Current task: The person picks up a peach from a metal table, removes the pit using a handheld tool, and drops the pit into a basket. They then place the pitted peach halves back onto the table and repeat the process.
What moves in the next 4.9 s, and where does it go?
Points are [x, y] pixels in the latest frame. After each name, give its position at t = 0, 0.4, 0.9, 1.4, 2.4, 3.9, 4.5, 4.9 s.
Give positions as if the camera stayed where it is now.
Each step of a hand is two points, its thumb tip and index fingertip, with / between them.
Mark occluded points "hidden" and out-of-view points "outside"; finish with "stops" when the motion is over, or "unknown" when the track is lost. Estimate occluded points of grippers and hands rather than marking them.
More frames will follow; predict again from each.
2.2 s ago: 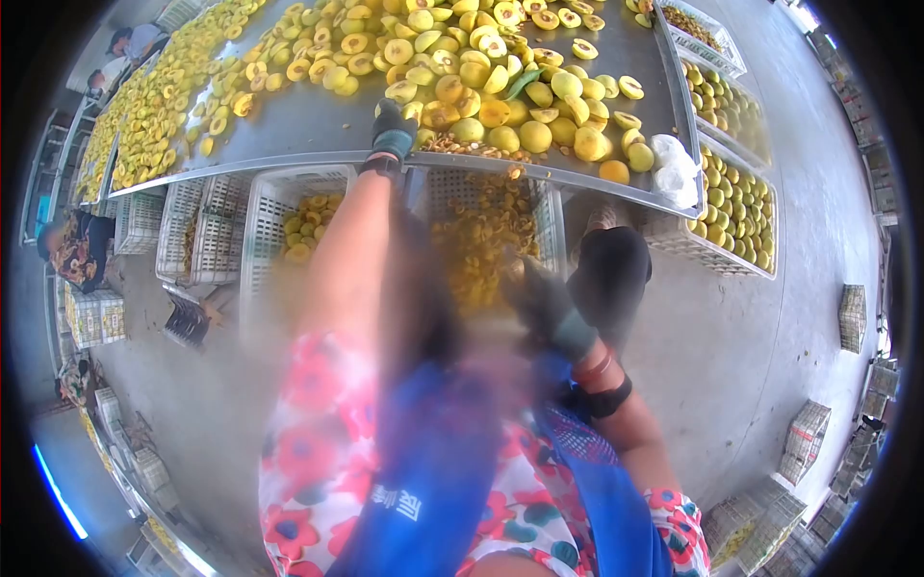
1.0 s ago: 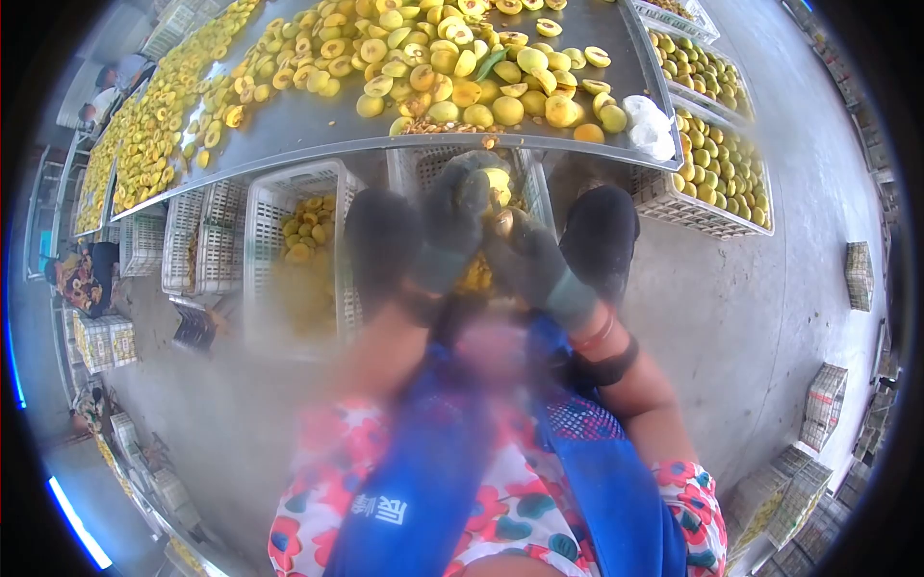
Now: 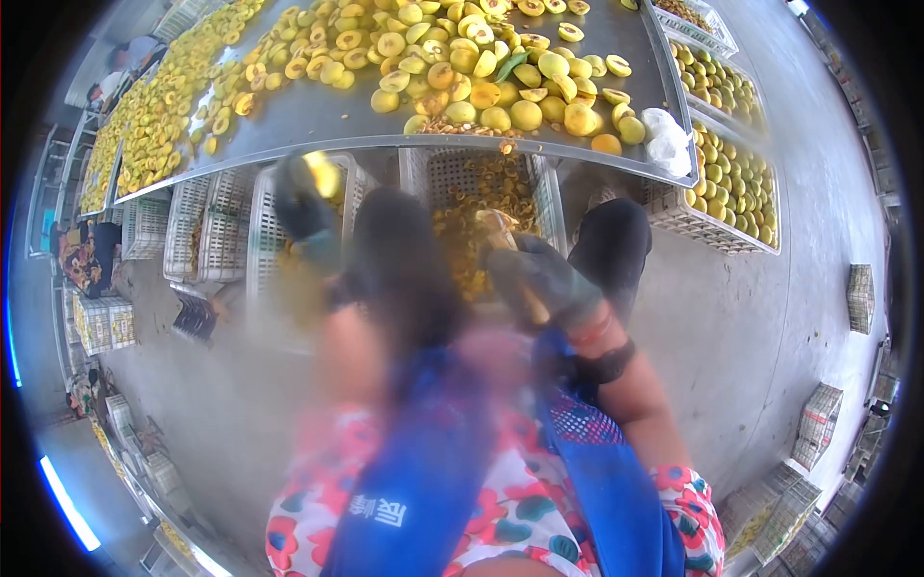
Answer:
pitting tool with wooden handle: [501, 239] [497, 218] [505, 210] [521, 213] [532, 258] [525, 242] [523, 250] [508, 242]
orange-yellow peach half: [432, 104] [432, 104] [436, 90] [497, 153] [541, 225] [534, 215] [312, 188] hidden
left hand: [305, 158]/[300, 151] [395, 102]/[376, 103] [444, 96]/[411, 82] [468, 136]/[492, 140] [509, 195]/[532, 190] [509, 208]/[528, 193] [292, 181]/[299, 174] [393, 125]/[375, 120]
right hand: [497, 257]/[494, 266] [491, 238]/[495, 246] [494, 230]/[502, 240] [501, 232]/[515, 219] [523, 273]/[519, 286] [514, 249]/[505, 257] [515, 268]/[514, 268] [496, 251]/[501, 261]

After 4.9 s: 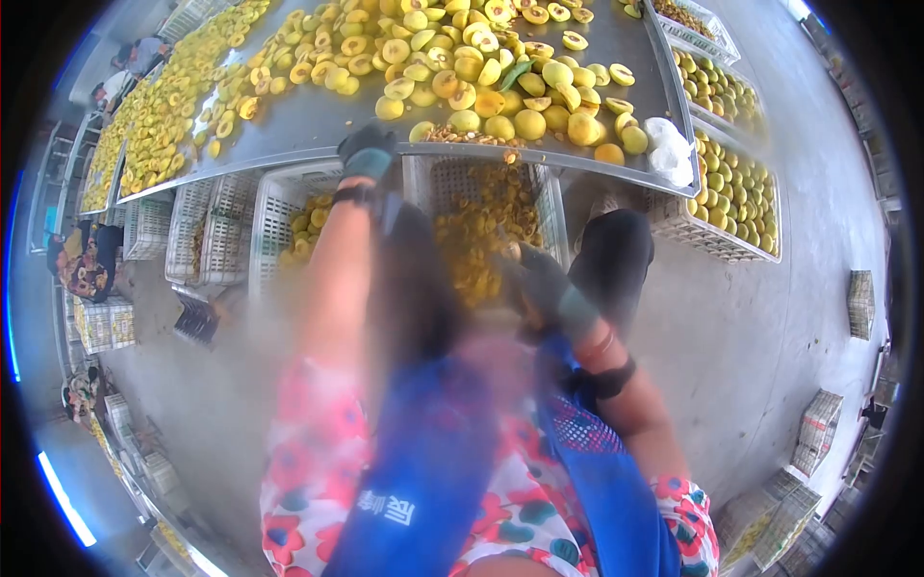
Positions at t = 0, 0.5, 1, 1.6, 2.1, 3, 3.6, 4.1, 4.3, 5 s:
pitting tool with wooden handle: [511, 252] [524, 234] [524, 229] [529, 216] [524, 227] [505, 269] [513, 247] [522, 243] [532, 244] [522, 228]
yellow peach half: [422, 133] [429, 116] [435, 102] [465, 101] [518, 201] [455, 219] hidden hidden hidden hidden
yellow-green peach half: [463, 123] [463, 123] [463, 123] [463, 123] [463, 123] [463, 123] [463, 123] [469, 117] [472, 115] [450, 102]
left hand: [397, 133]/[380, 128] [435, 117]/[422, 112] [434, 106]/[427, 96] [469, 109]/[461, 102] [499, 192]/[511, 171] [440, 192]/[458, 174] [267, 250]/[243, 248] [479, 121]/[459, 117] [480, 130]/[460, 118] [440, 128]/[443, 104]
right hand: [499, 261]/[504, 271] [513, 243]/[520, 254] [511, 241]/[516, 250] [510, 231]/[517, 232] [504, 244]/[514, 229] [490, 286]/[492, 288] [502, 264]/[514, 256] [511, 265]/[522, 252] [520, 260]/[533, 250] [509, 248]/[522, 238]

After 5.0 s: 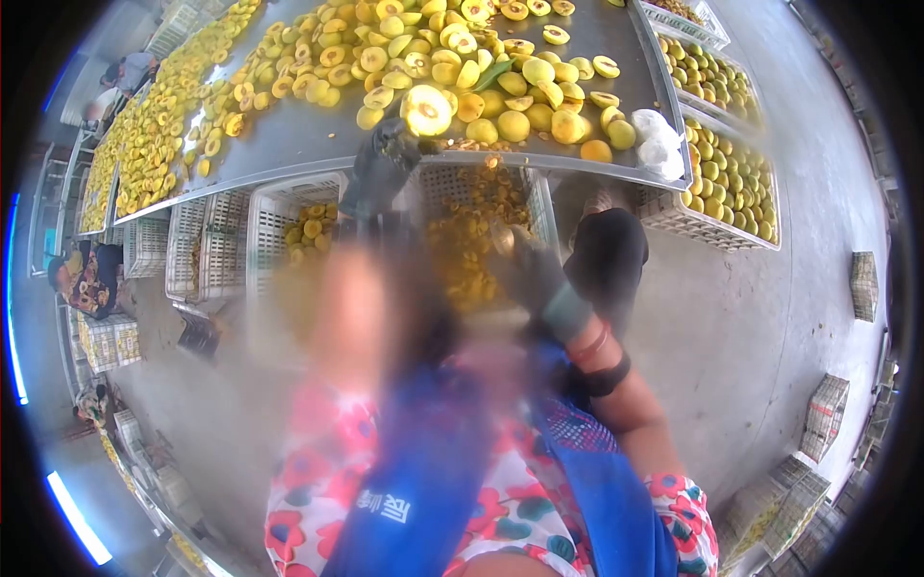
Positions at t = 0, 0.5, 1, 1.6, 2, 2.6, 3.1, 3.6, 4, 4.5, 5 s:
pitting tool with wooden handle: [502, 238] [532, 229] [515, 254] [509, 256] [505, 268] [487, 289] [493, 258] [510, 251] [525, 242] [506, 228] [484, 266]
yellow-green peach half: [426, 111] [494, 200] [480, 196] [498, 223] [497, 234] [466, 235] [265, 279] hidden hidden hidden hidden
orange peach half: [468, 105] [468, 105] [468, 105] [468, 105] [468, 105] [468, 105] [468, 105] [468, 105] [471, 113] [481, 198] [472, 228]
left hand: [416, 139]/[418, 114] [495, 214]/[483, 166] [486, 210]/[465, 164] [492, 227]/[489, 186] [494, 242]/[494, 197] [461, 239]/[471, 200] [266, 265]/[250, 265] [464, 105]/[464, 93] [466, 112]/[461, 101] [473, 192]/[482, 173] [459, 221]/[469, 205]
right hand: [489, 260]/[503, 248] [503, 235]/[502, 222] [493, 270]/[501, 255] [493, 265]/[486, 255] [491, 274]/[483, 284] [479, 306]/[477, 306] [481, 272]/[484, 279] [495, 267]/[500, 267] [513, 255]/[518, 259] [484, 247]/[494, 233] [468, 283]/[467, 286]

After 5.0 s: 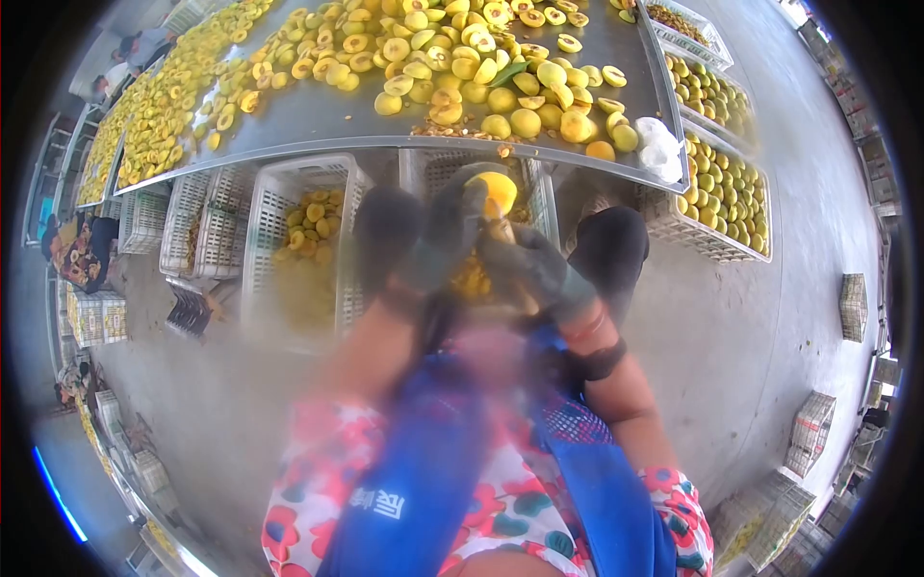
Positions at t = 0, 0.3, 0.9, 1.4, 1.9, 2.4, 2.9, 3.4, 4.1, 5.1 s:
pitting tool with wooden handle: [501, 232] [510, 225] [520, 228] [541, 208] [538, 217] [533, 226] [533, 230] [566, 210] [533, 234] [513, 243]
orange peach half: [494, 193] [328, 170] hidden hidden hidden hidden hidden hidden hidden hidden
golden peach half: [445, 111] [445, 111] [455, 106] [499, 114] [526, 186] [528, 196] [527, 198] [518, 182] [511, 195] [504, 206]
left hand: [483, 185]/[491, 174] [342, 175]/[321, 164] [457, 115]/[433, 108] [495, 114]/[488, 107] [504, 172]/[524, 161] [501, 182]/[529, 163] [500, 185]/[529, 168] [518, 186]/[513, 152] [505, 190]/[512, 162] [504, 209]/[505, 178]
right hand: [485, 246]/[483, 251] [492, 242]/[492, 247] [507, 242]/[523, 241] [524, 218]/[538, 209] [519, 232]/[530, 219] [513, 241]/[517, 226] [514, 242]/[511, 227] [544, 220]/[542, 212] [513, 239]/[503, 235] [501, 253]/[497, 262]

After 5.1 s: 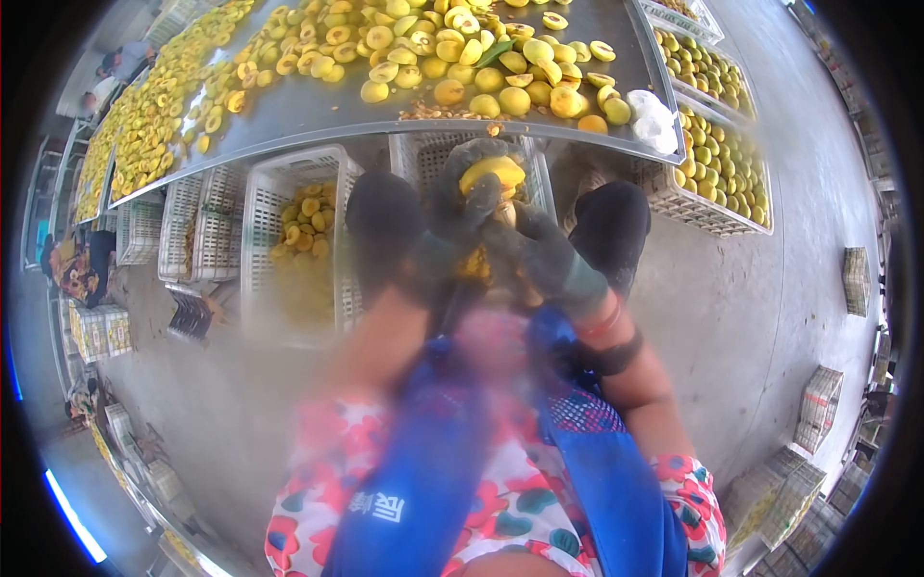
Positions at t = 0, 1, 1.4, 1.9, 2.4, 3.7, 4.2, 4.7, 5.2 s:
pitting tool with wooden handle: [505, 216] [485, 216] [509, 211] [512, 196] [510, 199] [494, 215] [488, 214] [492, 229] [479, 233]
golden peach half: [492, 177] [305, 188] hidden hidden hidden hidden hidden hidden hidden
orange-yellow peach half: [449, 92] [449, 92] [453, 94] [459, 97] [487, 173] [483, 185] [481, 187] [483, 194] [481, 200]
left hand: [493, 181]/[493, 151] [324, 177]/[302, 163] [465, 96]/[459, 79] [445, 92]/[449, 79] [464, 159]/[490, 142] [446, 156]/[493, 164] [448, 154]/[493, 162] [443, 160]/[494, 175] [449, 166]/[495, 181]
right hand: [493, 227]/[490, 237] [475, 231]/[482, 241] [495, 224]/[501, 232] [496, 211]/[503, 210] [494, 217]/[511, 195] [476, 240]/[488, 216] [474, 234]/[480, 213] [486, 246]/[481, 254] [470, 254]/[462, 252]

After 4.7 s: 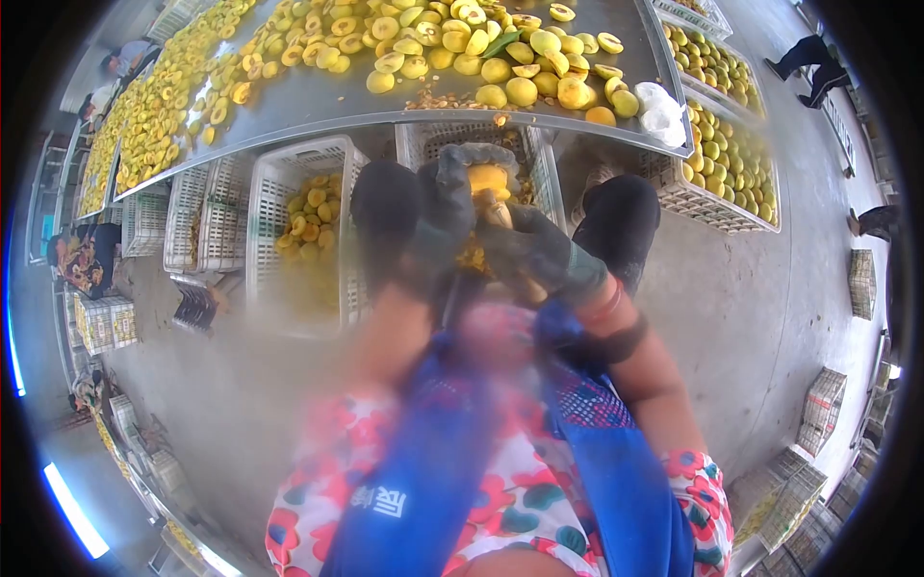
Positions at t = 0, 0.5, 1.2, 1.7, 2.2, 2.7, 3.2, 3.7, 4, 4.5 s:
pitting tool with wooden handle: [497, 216] [484, 221] [498, 221] [527, 219] [528, 195] [527, 167] [519, 189] [515, 194] [521, 215] [485, 209]
yellow-green peach half: [491, 97] [491, 97] [491, 97] [490, 103] [488, 112] [485, 128] [505, 157] [513, 158] [524, 175] [483, 166]
left hand: [447, 146]/[500, 162] [453, 152]/[500, 169] [264, 160]/[249, 160] [504, 94]/[493, 81] [487, 74]/[479, 51] [465, 136]/[461, 101] [472, 137]/[495, 136] [467, 129]/[516, 131] [491, 147]/[539, 154] [458, 145]/[484, 149]
right hand: [490, 234]/[485, 242] [474, 242]/[466, 240] [491, 252]/[499, 257] [513, 231]/[513, 240] [532, 213]/[531, 218] [506, 190]/[517, 173] [495, 207]/[497, 187] [493, 208]/[492, 191] [518, 237]/[505, 231] [474, 242]/[469, 232]

